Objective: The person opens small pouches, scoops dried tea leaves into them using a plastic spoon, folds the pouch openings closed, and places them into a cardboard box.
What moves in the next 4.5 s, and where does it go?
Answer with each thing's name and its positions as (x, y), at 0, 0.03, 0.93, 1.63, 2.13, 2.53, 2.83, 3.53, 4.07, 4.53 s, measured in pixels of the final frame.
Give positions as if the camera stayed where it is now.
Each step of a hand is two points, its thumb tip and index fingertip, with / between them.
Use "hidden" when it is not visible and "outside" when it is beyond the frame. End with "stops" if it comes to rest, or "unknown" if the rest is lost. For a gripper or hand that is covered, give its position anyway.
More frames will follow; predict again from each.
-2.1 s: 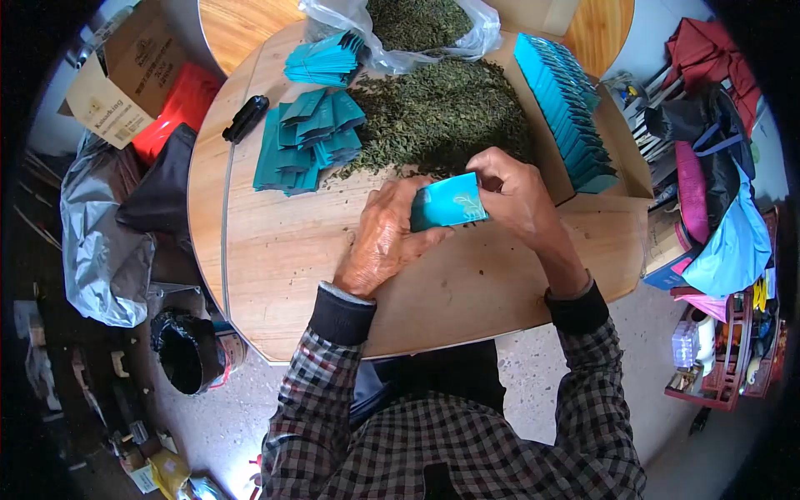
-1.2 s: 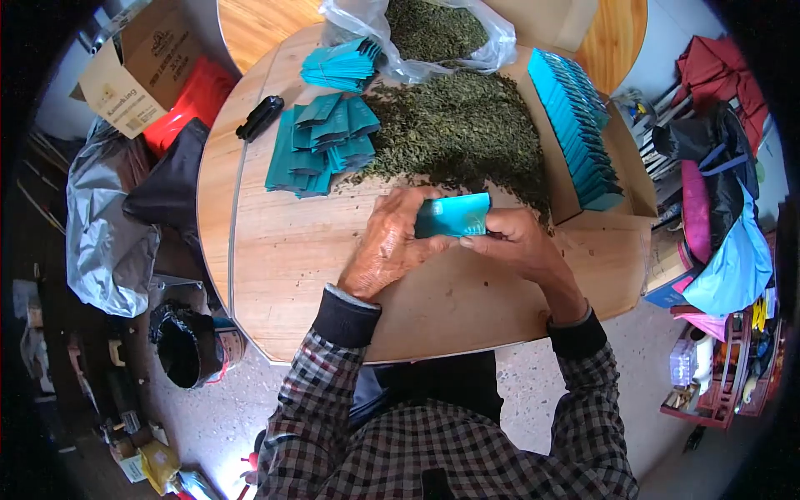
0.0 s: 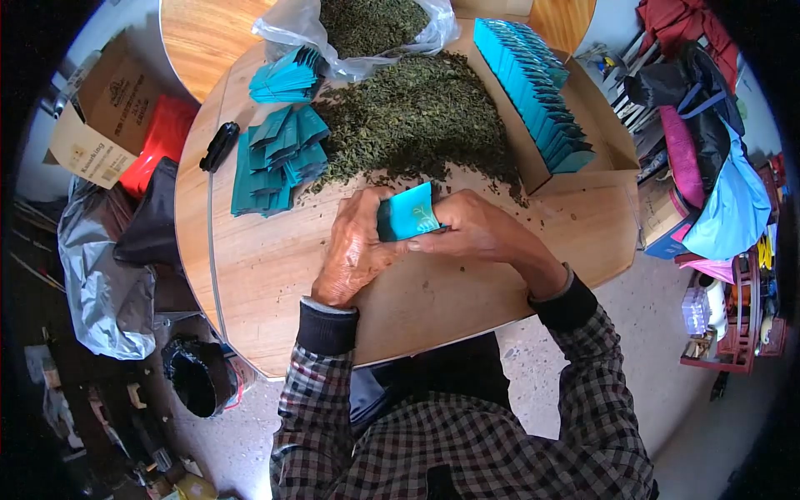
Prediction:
teal foil tea pouch: (409, 214) (409, 213) (396, 204) (354, 184) (335, 174) (339, 173) (349, 177) (371, 185) (378, 186) (383, 187)
clear plastic spoon: (470, 181) (470, 181) (470, 181) (470, 181) (468, 180) (453, 170) (425, 159) (442, 155) (442, 167) (436, 169)
left hand: (408, 241)/(391, 196) (407, 241)/(392, 197) (404, 231)/(385, 188) (382, 205)/(355, 178) (362, 194)/(327, 170) (359, 193)/(328, 173) (367, 198)/(332, 173) (379, 212)/(349, 179) (385, 213)/(355, 179) (385, 213)/(359, 176)
right hand: (421, 249)/(425, 237) (421, 249)/(427, 238) (423, 234)/(415, 208) (527, 235)/(528, 209) (498, 199)/(494, 189) (480, 169)/(481, 167) (448, 151)/(451, 148) (473, 165)/(471, 155) (470, 181)/(467, 172) (465, 184)/(461, 174)

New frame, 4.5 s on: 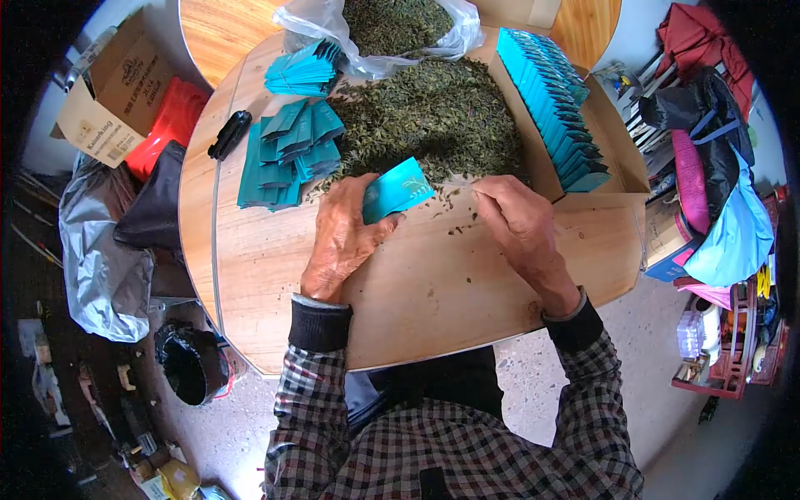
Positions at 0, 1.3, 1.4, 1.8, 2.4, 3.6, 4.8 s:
teal foil tea pouch: (396, 191) (399, 192) (398, 192) (398, 191) (389, 184) (382, 186) (361, 176)
clear plastic spoon: (458, 181) (428, 181) (429, 182) (430, 181) (416, 168) (382, 176) (429, 166)
left hand: (396, 218)/(372, 177) (402, 221)/(377, 176) (404, 221)/(377, 177) (404, 218)/(379, 175) (398, 211)/(369, 172) (396, 209)/(367, 172) (375, 200)/(346, 169)
right hand: (480, 196)/(478, 186) (457, 168)/(448, 171) (458, 170)/(449, 173) (460, 168)/(451, 171) (477, 159)/(463, 161) (466, 151)/(453, 154) (467, 167)/(465, 159)

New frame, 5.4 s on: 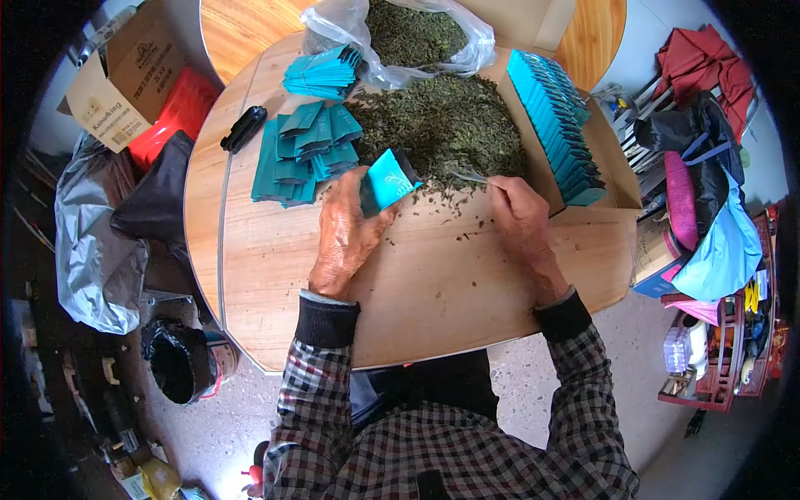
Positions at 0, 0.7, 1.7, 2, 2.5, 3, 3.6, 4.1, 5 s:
teal foil tea pouch: (389, 182) (407, 188) (411, 191) (412, 193) (414, 190) (409, 188) (409, 188) (404, 182) (397, 182)
clear plastic spoon: (466, 175) (462, 181) (454, 190) (448, 186) (449, 182) (449, 174) (451, 175) (471, 153) (475, 177)
left hand: (397, 206)/(368, 171) (408, 214)/(388, 175) (409, 216)/(391, 173) (410, 218)/(395, 178) (415, 216)/(399, 179) (409, 213)/(392, 176) (412, 212)/(392, 176) (405, 208)/(382, 172) (403, 209)/(378, 176)
right hand: (494, 186)/(494, 177) (494, 196)/(490, 183) (481, 198)/(475, 192) (463, 181)/(461, 183) (468, 170)/(460, 172) (475, 167)/(466, 167) (484, 166)/(474, 167) (519, 155)/(508, 152) (491, 183)/(492, 177)

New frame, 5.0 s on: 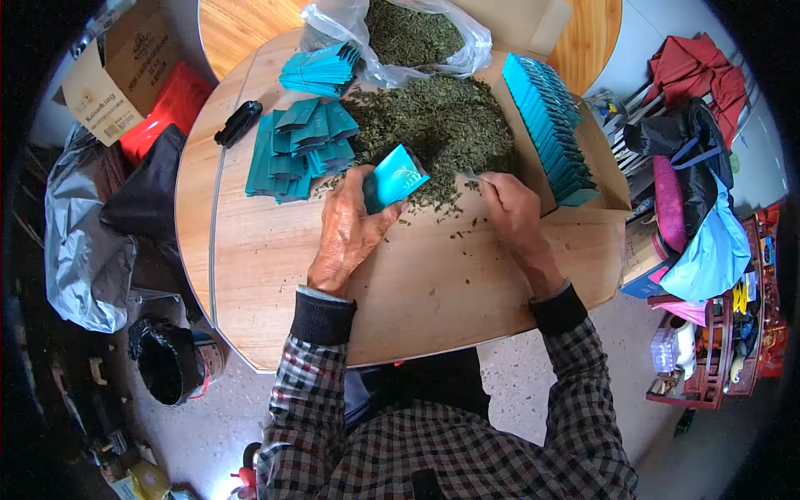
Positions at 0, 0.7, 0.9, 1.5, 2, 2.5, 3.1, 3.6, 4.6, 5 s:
teal foil tea pouch: (394, 179) (408, 186) (408, 187) (413, 191) (415, 193) (415, 193) (409, 189) (399, 183) (400, 183) (408, 185)
clear plastic spoon: (470, 176) (476, 183) (464, 184) (455, 185) (446, 185) (446, 179) (443, 171) (460, 198) (470, 173) (478, 175)
left hand: (399, 206)/(375, 173) (405, 213)/(386, 175) (406, 214)/(387, 176) (411, 215)/(394, 177) (414, 219)/(400, 179) (416, 218)/(400, 177) (416, 212)/(394, 174) (406, 207)/(385, 171) stops
right hand: (486, 183)/(486, 177) (502, 202)/(501, 190) (492, 202)/(491, 192) (485, 204)/(482, 195) (461, 181)/(456, 180) (475, 167)/(465, 169) (490, 165)/(478, 165) (506, 183)/(499, 188) (499, 188)/(498, 179) (513, 191)/(512, 181)

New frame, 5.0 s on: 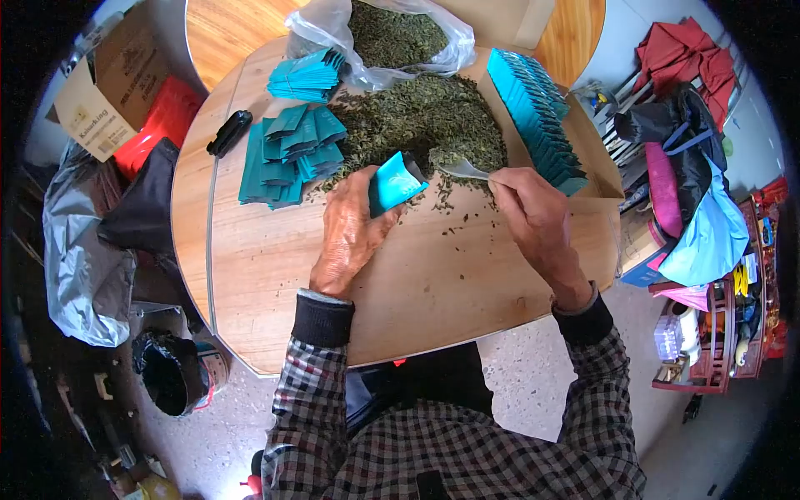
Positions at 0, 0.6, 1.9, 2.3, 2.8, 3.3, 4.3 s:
teal foil tea pouch: (396, 184) (396, 185) (400, 191) (388, 189) (392, 187) (388, 195) (393, 203)
clear plastic spoon: (465, 170) (437, 170) (467, 194) (462, 188) stops
left hand: (399, 206)/(375, 169) (396, 207)/(378, 171) (415, 210)/(376, 159) (411, 213)/(368, 161) (382, 199)/(379, 179) (373, 204)/(364, 180) (399, 220)/(394, 204)
right hand: (500, 184)/(498, 174) (463, 207)/(454, 194) (484, 217)/(490, 198) (402, 206)/(413, 190) (413, 197)/(412, 175) (412, 201)/(417, 193) (426, 205)/(426, 203)

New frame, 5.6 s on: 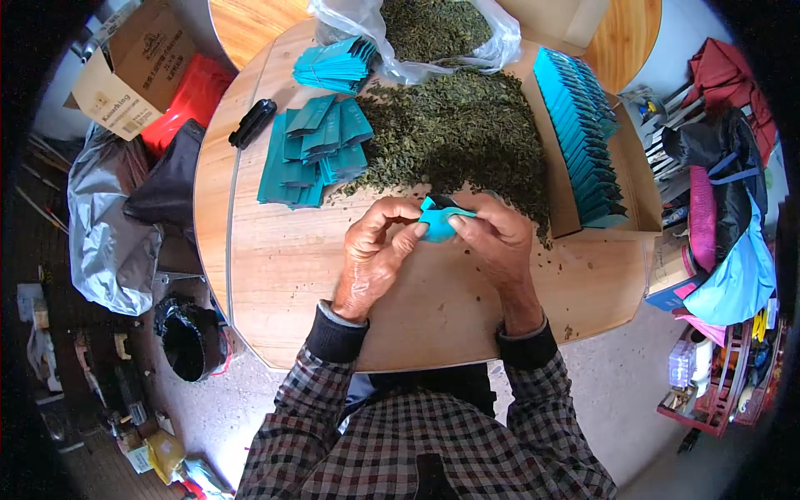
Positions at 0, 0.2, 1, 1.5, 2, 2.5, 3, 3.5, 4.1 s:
teal foil tea pouch: (441, 220) (438, 220) (432, 226) (428, 234) (428, 238) (424, 231) (424, 231) (427, 227) (428, 218)
left hand: (422, 230)/(419, 216) (427, 233)/(417, 194) (434, 241)/(438, 211) (424, 230)/(427, 219) (424, 230)/(424, 225) (425, 232)/(427, 217) stops
right hand: (453, 225)/(450, 208) (454, 228)/(452, 213) (446, 233)/(448, 220) (440, 234)/(439, 222) (443, 233)/(443, 223) (443, 234)/(448, 232) (442, 233)/(449, 232) (444, 234)/(452, 230) (448, 228)/(455, 223)

